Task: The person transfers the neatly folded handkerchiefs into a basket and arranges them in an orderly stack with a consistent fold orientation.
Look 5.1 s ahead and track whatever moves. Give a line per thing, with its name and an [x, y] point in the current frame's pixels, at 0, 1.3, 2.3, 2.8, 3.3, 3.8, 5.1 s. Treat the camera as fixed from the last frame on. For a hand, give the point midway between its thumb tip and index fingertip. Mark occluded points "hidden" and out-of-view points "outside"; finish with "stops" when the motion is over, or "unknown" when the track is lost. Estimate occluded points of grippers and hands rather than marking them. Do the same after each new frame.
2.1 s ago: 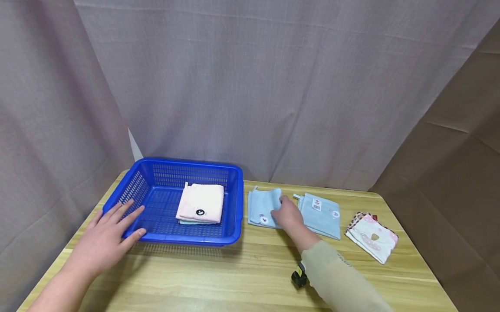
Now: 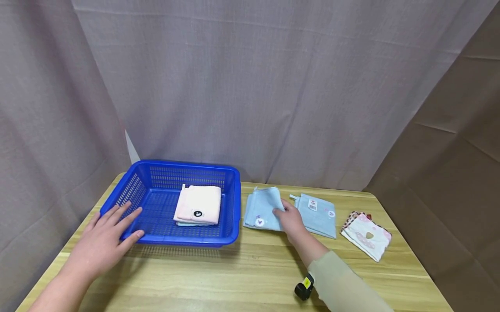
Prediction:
folded light blue handkerchief with round sticker: [264, 209] [268, 210] [274, 206] [275, 202] [272, 199] [265, 197] [246, 196]
right hand: [284, 203] [289, 206] [296, 201] [296, 197] [293, 193] [286, 192] [268, 189]

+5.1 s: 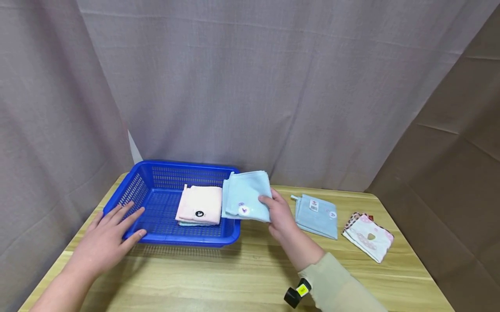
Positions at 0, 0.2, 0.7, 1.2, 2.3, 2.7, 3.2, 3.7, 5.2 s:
folded light blue handkerchief with round sticker: [247, 196] [244, 196] [238, 195] [231, 193] [220, 193] [213, 193] [207, 192] [204, 193] [199, 194]
right hand: [269, 190] [266, 189] [259, 189] [253, 187] [242, 186] [236, 186] [230, 186] [226, 186] [219, 186]

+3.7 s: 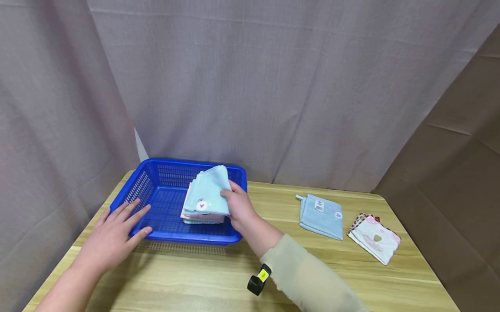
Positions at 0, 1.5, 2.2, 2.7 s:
right hand: [231, 185] [224, 184] stops

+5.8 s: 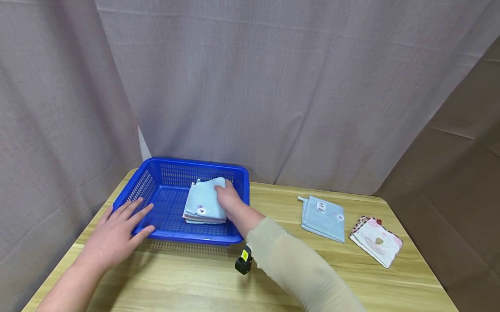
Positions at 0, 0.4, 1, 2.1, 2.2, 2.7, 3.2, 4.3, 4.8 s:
right hand: [231, 182] [230, 182] [226, 184] [235, 190] [237, 191] [248, 199] [258, 203] [289, 210] [301, 210]

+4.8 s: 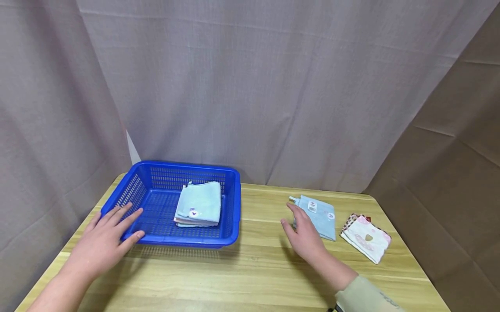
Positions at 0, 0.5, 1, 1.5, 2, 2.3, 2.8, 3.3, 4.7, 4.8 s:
right hand: [292, 210] [302, 211] [312, 212] [319, 211] [326, 211] [328, 212] [331, 212] [334, 212] [336, 219] [335, 219]

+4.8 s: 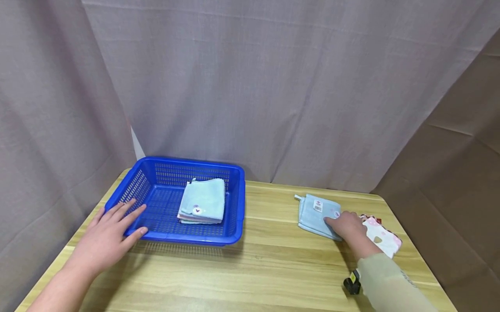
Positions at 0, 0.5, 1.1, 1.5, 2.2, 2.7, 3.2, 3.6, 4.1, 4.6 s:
right hand: [342, 219] [342, 219] [339, 218] [343, 214] [340, 213] [339, 213] [339, 210] stops

